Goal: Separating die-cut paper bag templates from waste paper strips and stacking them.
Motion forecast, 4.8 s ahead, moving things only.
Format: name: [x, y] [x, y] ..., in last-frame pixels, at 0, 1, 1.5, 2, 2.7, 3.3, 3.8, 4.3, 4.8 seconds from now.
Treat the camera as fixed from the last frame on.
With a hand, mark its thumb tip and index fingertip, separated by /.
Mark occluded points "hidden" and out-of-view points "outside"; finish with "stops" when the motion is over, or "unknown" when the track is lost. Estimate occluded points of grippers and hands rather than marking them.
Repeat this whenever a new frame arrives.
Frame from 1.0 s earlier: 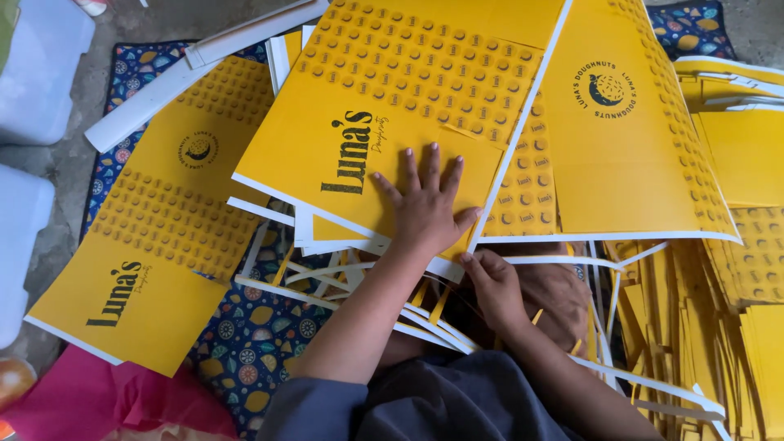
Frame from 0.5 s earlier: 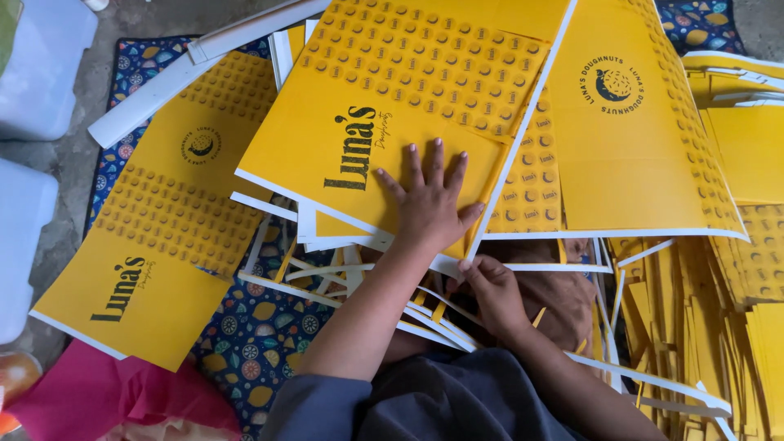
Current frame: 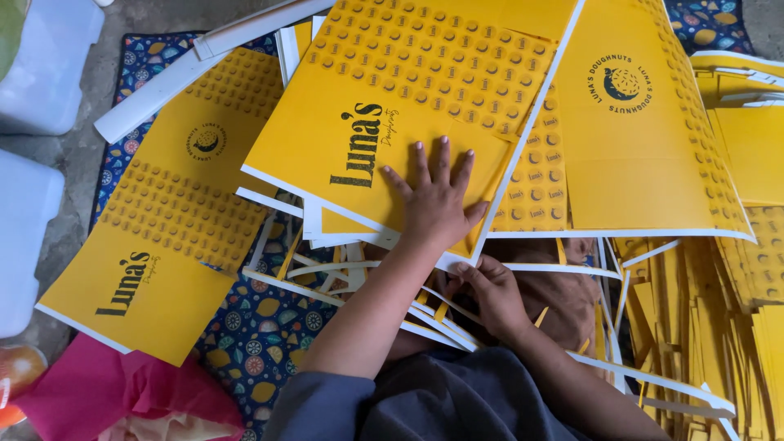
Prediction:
yellow Luna's paper bag template: [434, 69] [436, 70] [451, 83] [493, 112] [493, 146] [512, 144] [513, 162] [459, 155] [457, 152]
white waste paper strip: [529, 127] [536, 132] [547, 146] [554, 225] [538, 256] [546, 256] [553, 312] [517, 291] [546, 324]
left hand: [486, 199]/[468, 154] [481, 211]/[466, 159] [459, 243]/[454, 190] [406, 263]/[437, 218] [309, 235]/[346, 229] [455, 203]/[449, 175] [445, 212]/[451, 177] [388, 186]/[401, 154] [492, 201]/[480, 150]
right hand: [452, 261]/[455, 274] [457, 274]/[457, 284] [451, 297]/[443, 287] [436, 366]/[412, 344] [563, 297]/[539, 305] [519, 251]/[511, 263] [515, 317]/[498, 332] [580, 315]/[566, 319] [568, 326]/[554, 336]

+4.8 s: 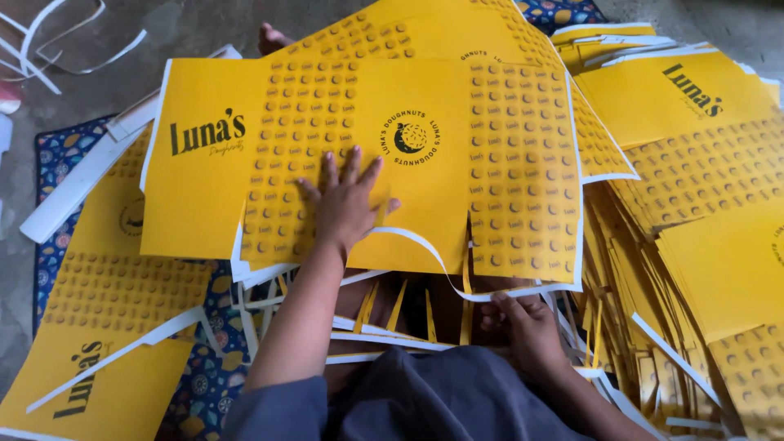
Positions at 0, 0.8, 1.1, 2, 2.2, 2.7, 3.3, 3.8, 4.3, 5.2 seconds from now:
white waste paper strip: [480, 296] [518, 349] [525, 349] [522, 350] [553, 306] [568, 270] [570, 243] [575, 236] [581, 233] [611, 245]
left hand: [399, 199]/[379, 157] [382, 214]/[375, 170] [384, 212]/[376, 168] [383, 210]/[377, 167] [381, 215]/[377, 170] [379, 219]/[378, 170] stops
right hand: [499, 293]/[491, 306] [523, 308]/[530, 327] [519, 307]/[527, 327] [531, 327]/[536, 340] [535, 335]/[540, 345] [541, 278]/[548, 301] [582, 257]/[562, 265] [557, 245]/[565, 266] [562, 243]/[544, 250] [618, 200]/[620, 223]

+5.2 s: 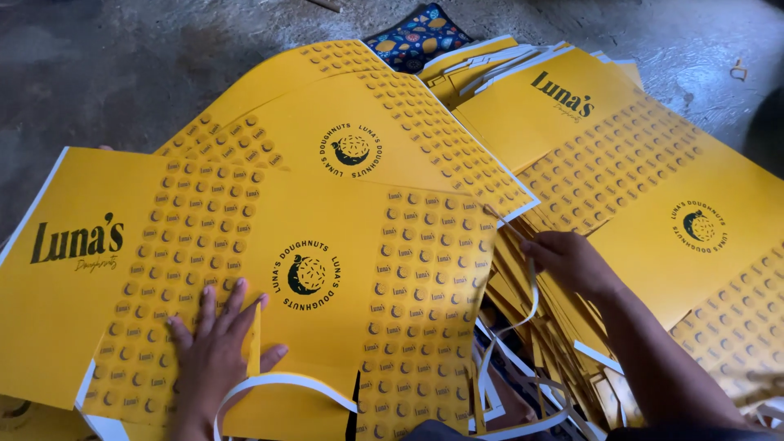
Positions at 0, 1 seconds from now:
white waste paper strip: [532, 294] outside
left hand: [285, 349]/[263, 295] [337, 419]/[384, 400]
right hand: [523, 245]/[533, 266] [490, 294]/[483, 291]

